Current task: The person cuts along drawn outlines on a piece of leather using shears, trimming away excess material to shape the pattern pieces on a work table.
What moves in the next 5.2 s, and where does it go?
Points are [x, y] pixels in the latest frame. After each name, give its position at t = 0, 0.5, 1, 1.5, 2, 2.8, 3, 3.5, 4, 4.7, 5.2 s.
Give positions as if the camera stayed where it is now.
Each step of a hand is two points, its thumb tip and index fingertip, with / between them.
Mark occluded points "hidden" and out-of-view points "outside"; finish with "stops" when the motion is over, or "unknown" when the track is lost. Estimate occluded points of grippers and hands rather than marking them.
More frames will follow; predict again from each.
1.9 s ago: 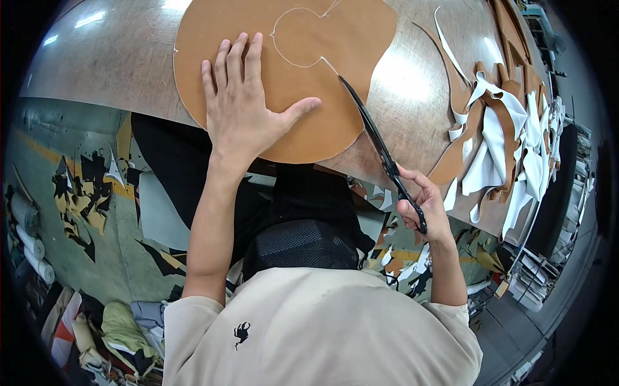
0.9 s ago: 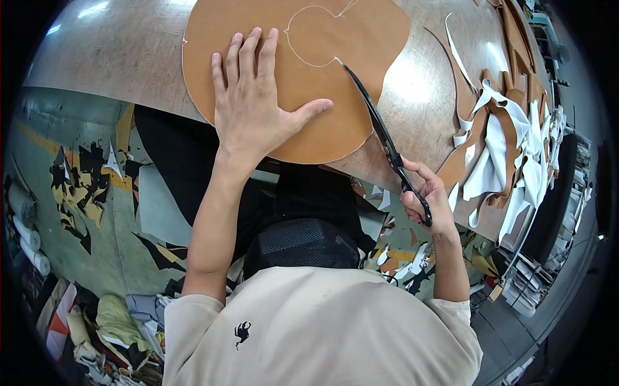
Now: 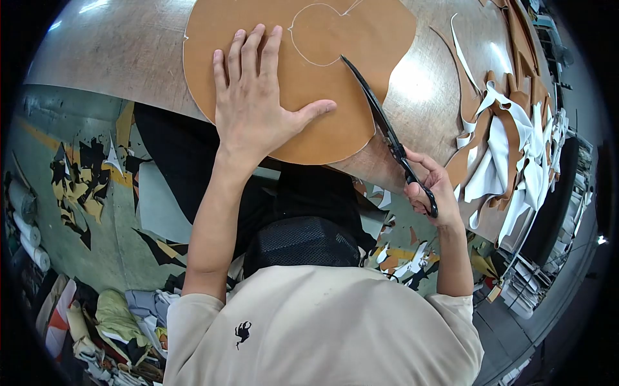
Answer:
large black shears: [397, 150] [395, 145] [426, 177] [454, 75] [466, 80] [466, 79] [464, 81] stops
rounded tan leather piece with drawn outline: [298, 50] [305, 59] [312, 62] [311, 43] [334, 6] stops
left hand: [332, 108]/[279, 28] [328, 110]/[269, 34] [328, 118]/[260, 29] [288, 7]/outside outside outside unknown
right hand: [408, 185]/[401, 150] [406, 185]/[399, 148] [441, 215]/[426, 173] [463, 107]/[447, 81] [474, 100]/[456, 87] [474, 101]/[459, 92] [471, 100]/[457, 92] [468, 99]/[455, 93] [465, 101]/[452, 90] [463, 101]/[452, 83] [464, 100]/[454, 89]

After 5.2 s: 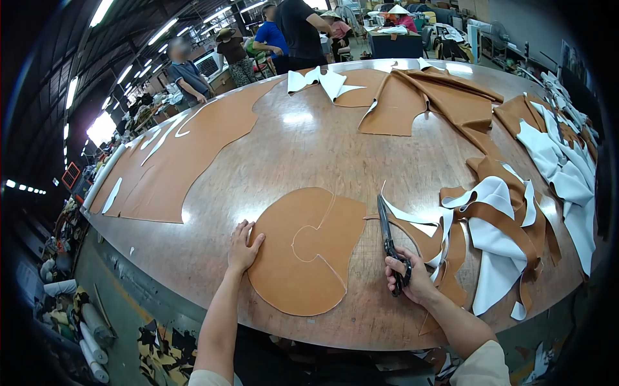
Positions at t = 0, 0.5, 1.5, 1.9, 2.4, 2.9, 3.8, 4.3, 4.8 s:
large black shears: [389, 245] [388, 245] [388, 245] [388, 246] [388, 245] [388, 246] [376, 268] [364, 342] [346, 359]
rounded tan leather piece with drawn outline: [305, 247] [305, 247] [305, 247] [305, 247] [305, 247] [305, 247] [313, 264] [308, 282] [312, 282]
right hand: [389, 258]/[388, 253] [389, 259]/[387, 251] [388, 259]/[387, 251] [389, 259]/[387, 251] [389, 258]/[387, 252] [389, 258]/[387, 252] [379, 307]/[386, 270] [369, 373]/[372, 355] [361, 373]/[358, 370]

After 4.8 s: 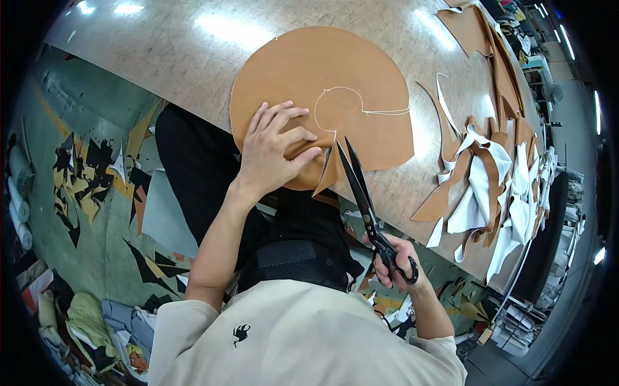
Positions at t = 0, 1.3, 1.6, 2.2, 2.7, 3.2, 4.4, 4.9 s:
large black shears: [371, 224] [400, 149] [400, 148] [402, 148] [401, 150] [395, 156] [391, 159] [390, 166]
rounded tan leather piece with drawn outline: [324, 104] [322, 115] [321, 115] [321, 115] hidden hidden hidden [320, 116]
left hand: [316, 149]/[308, 140] [324, 148]/[307, 79] [325, 150]/[315, 78] [325, 144]/[307, 77] unknown
right hand: [412, 253]/[366, 239] [434, 177]/[409, 146] [432, 177]/[408, 146] [431, 178]/[408, 145] [428, 179]/[407, 148] [436, 174]/[405, 155] [429, 173]/[398, 157] [434, 174]/[394, 164]

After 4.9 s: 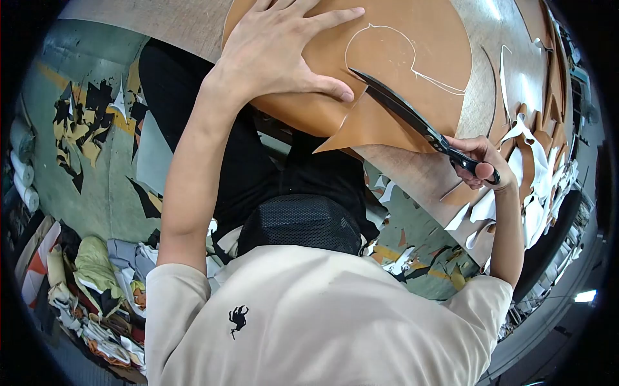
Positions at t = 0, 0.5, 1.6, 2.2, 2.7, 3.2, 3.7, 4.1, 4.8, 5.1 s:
large black shears: [436, 140] [430, 146] [422, 154] [418, 159] [413, 166] [403, 180] [395, 188] [387, 191] [379, 198] [377, 196]
rounded tan leather piece with drawn outline: [356, 54] [357, 55] [357, 59] [356, 61] [355, 65] [354, 69] [356, 72] hidden hidden hidden
right hand: [487, 174]/[440, 136] [472, 178]/[434, 144] [455, 196]/[425, 152] [441, 209]/[423, 155] [422, 211]/[419, 162] [419, 228]/[409, 178] [409, 241]/[402, 187] [391, 242]/[395, 191] [387, 245]/[385, 195] [386, 243]/[383, 193]

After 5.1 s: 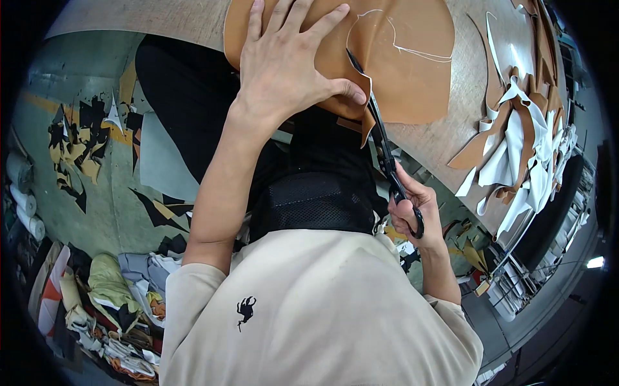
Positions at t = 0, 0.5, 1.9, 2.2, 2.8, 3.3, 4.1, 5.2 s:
large black shears: [387, 162] [395, 168] [447, 178] [426, 183] [403, 153] [388, 146] hidden [383, 158]
rounded tan leather piece with drawn outline: hidden [351, 40] [377, 41] [376, 43] [379, 40] [371, 40] [364, 42] [364, 46]
right hand: [404, 207]/[392, 160] [405, 213]/[401, 165] [473, 230]/[449, 180] [467, 222]/[429, 187] [448, 197]/[406, 161] [432, 199]/[394, 157] unknown

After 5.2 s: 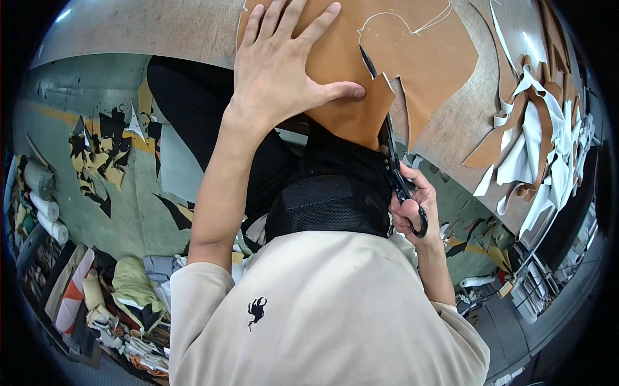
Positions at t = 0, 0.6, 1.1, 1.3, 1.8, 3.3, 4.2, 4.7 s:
large black shears: [392, 160] [391, 161] [388, 157] [388, 158] [388, 160] [386, 151] [386, 147] [388, 153]
left hand: [361, 84]/[340, 0] [369, 98]/[346, 8] [372, 91]/[345, 5] [375, 98]/[351, 9] [363, 64]/outside [369, 66]/outside [372, 70]/outside [378, 30]/outside
right hand: [412, 207]/[396, 162] [415, 208]/[396, 162] [405, 200]/[393, 157] [404, 202]/[392, 158] [409, 202]/[392, 162] [397, 191]/[388, 149] [396, 185]/[386, 146] [399, 185]/[389, 149]

